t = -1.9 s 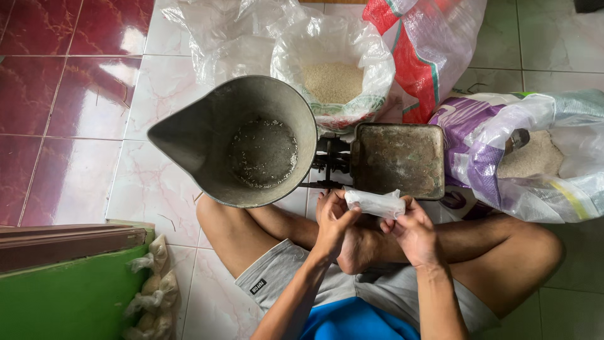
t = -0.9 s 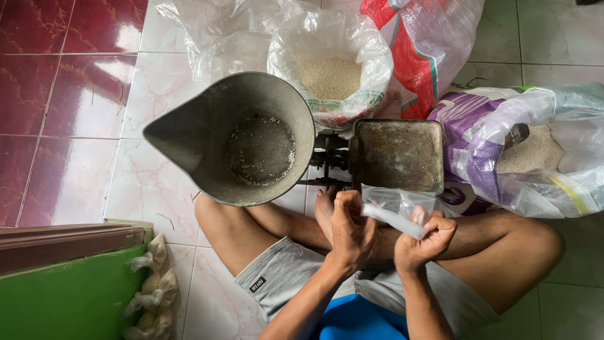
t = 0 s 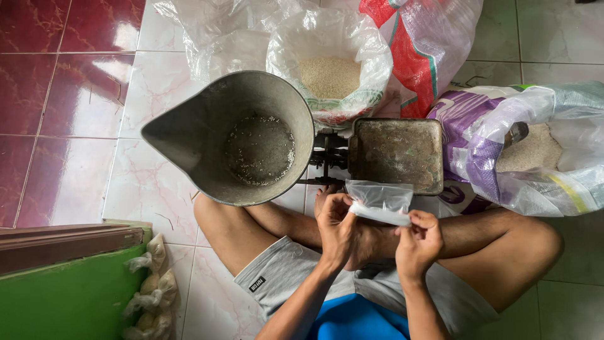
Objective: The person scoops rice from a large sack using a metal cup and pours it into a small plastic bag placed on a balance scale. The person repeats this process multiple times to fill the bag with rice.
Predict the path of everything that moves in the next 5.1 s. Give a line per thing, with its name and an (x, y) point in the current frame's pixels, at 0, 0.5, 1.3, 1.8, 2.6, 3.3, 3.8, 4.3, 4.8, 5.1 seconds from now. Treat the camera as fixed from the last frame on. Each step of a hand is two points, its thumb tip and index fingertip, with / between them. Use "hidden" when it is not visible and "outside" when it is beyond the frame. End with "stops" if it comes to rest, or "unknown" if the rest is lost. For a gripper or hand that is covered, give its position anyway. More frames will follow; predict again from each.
small clear plastic bag: (379, 203) (388, 208) (388, 205) (382, 207) (385, 218) (395, 230) (406, 232) (392, 214) (363, 208) (365, 206)
left hand: (358, 204)/(351, 205) (368, 206)/(360, 201) (363, 211)/(365, 212) (357, 199)/(349, 216) (348, 204)/(346, 205) (373, 247)/(387, 220) (369, 215)/(369, 221) (382, 218)/(375, 220) (352, 207)/(350, 197) (361, 214)/(360, 200)
right hand: (403, 219)/(409, 222) (412, 218)/(414, 204) (408, 199)/(423, 205) (408, 206)/(421, 216) (412, 226)/(422, 237) (421, 226)/(413, 228) (438, 233)/(425, 235) (411, 225)/(425, 224) (369, 226)/(383, 216) (364, 223)/(372, 207)

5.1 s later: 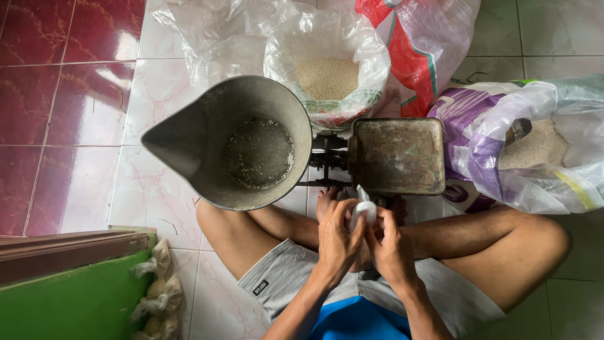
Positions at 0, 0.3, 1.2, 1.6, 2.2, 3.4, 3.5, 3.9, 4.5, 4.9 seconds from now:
small clear plastic bag: (363, 210) (368, 207) (370, 207) (373, 210) (258, 144) (274, 149) (273, 149) (274, 148) stops
tarnished metal cup: (518, 129) (518, 129) (518, 129) (518, 129) (512, 136) (545, 149) (545, 149) (583, 147) (498, 123) (302, 111)
left hand: (359, 217)/(358, 204) (356, 225)/(361, 202) (353, 223)/(360, 196) (360, 213)/(362, 190) (242, 137)/(244, 126) (256, 141)/(247, 154) (258, 139)/(248, 154) (261, 141)/(261, 132) (263, 142)/(260, 134) (262, 143)/(262, 137)
right hand: (363, 227)/(370, 210) (369, 217)/(378, 202) (365, 216)/(378, 199) (392, 215)/(399, 194) (497, 154)/(520, 118) (512, 166)/(594, 155) (514, 166)/(591, 155) (583, 154)/outside (498, 145)/(531, 129) (296, 148)/(347, 97)

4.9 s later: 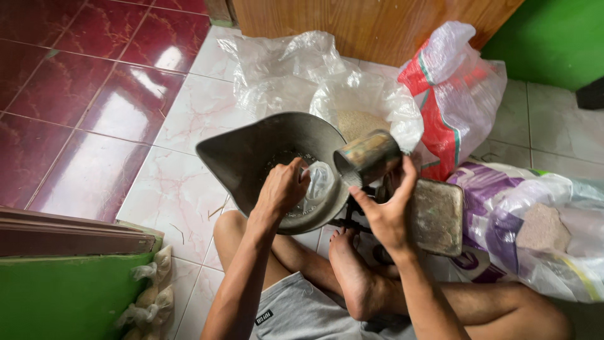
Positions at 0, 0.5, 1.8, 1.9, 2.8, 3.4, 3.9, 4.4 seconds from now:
small clear plastic bag: (318, 181) hidden (316, 186) (316, 184) (316, 186) (315, 190) stops
tarnished metal cup: (367, 158) (327, 167) (549, 227) (556, 233) (528, 214) (343, 165) (331, 168) (520, 216)
left hand: (306, 175)/(305, 170) (303, 180)/(306, 174) (304, 177)/(304, 175) (303, 176)/(303, 174) (304, 176)/(304, 174) (305, 177)/(307, 175) (300, 179)/(300, 179) (299, 179)/(294, 183)
right hand: (349, 188)/(403, 155) (323, 195)/(352, 156) (518, 236)/(579, 233) (523, 242)/(594, 246) (519, 237)/(558, 229) (331, 195)/(375, 157) (324, 198)/(361, 157) (507, 242)/(531, 241)

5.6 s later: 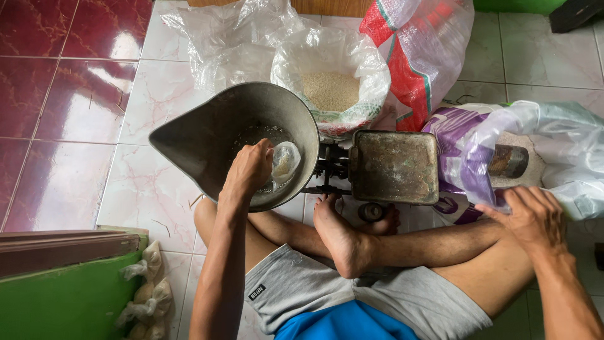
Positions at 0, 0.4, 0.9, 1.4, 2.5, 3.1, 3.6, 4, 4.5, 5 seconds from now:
tarnished metal cup: (508, 161) (508, 161) (503, 160) hidden (521, 145) (511, 151) (503, 156) (496, 159) (487, 158) hidden
right hand: (478, 208)/(510, 204) (487, 198)/(512, 189) (485, 154)/(515, 138) unknown

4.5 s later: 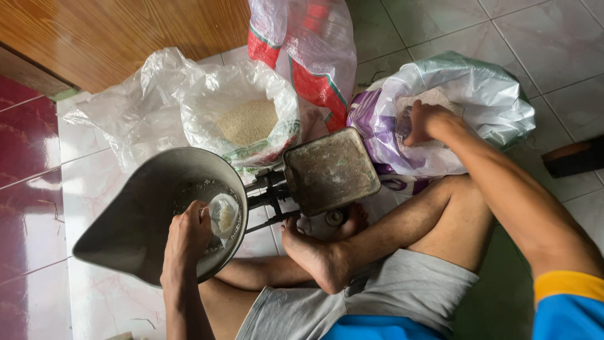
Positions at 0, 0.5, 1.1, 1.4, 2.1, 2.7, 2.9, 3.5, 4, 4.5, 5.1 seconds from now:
tarnished metal cup: (406, 124) hidden hidden hidden (422, 112) (435, 110) (426, 113) (431, 112) (438, 111) (430, 114) (453, 94)
right hand: (401, 145)/(423, 108) (395, 109)/(421, 92) (400, 126)/(415, 105) (399, 133)/(407, 108) (425, 143)/(440, 96) (431, 138)/(459, 91) (419, 139)/(451, 102) (429, 141)/(457, 93) (433, 141)/(463, 89) (429, 144)/(451, 96) (472, 107)/(470, 102)

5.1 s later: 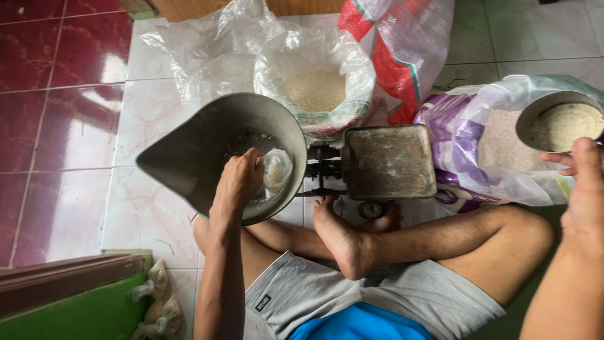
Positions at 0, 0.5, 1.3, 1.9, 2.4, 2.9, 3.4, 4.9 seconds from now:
tarnished metal cup: (561, 124) (320, 124) (322, 124) (514, 133) (531, 137) (553, 142) (426, 109) (573, 148)
left hand: (260, 162)/(259, 163) (258, 162)/(262, 160) (256, 163)/(261, 161) (261, 164)/(258, 165) (262, 163)/(262, 161) (257, 154)/(260, 150) (261, 150)/(258, 155) (271, 163)/(261, 155)
right hand: (580, 142)/(575, 137) (314, 164)/(353, 108) (318, 170)/(361, 119) (490, 157)/(548, 135) (513, 163)/(573, 133) (548, 155)/(574, 145) (423, 140)/(453, 103) (557, 174)/(577, 176)

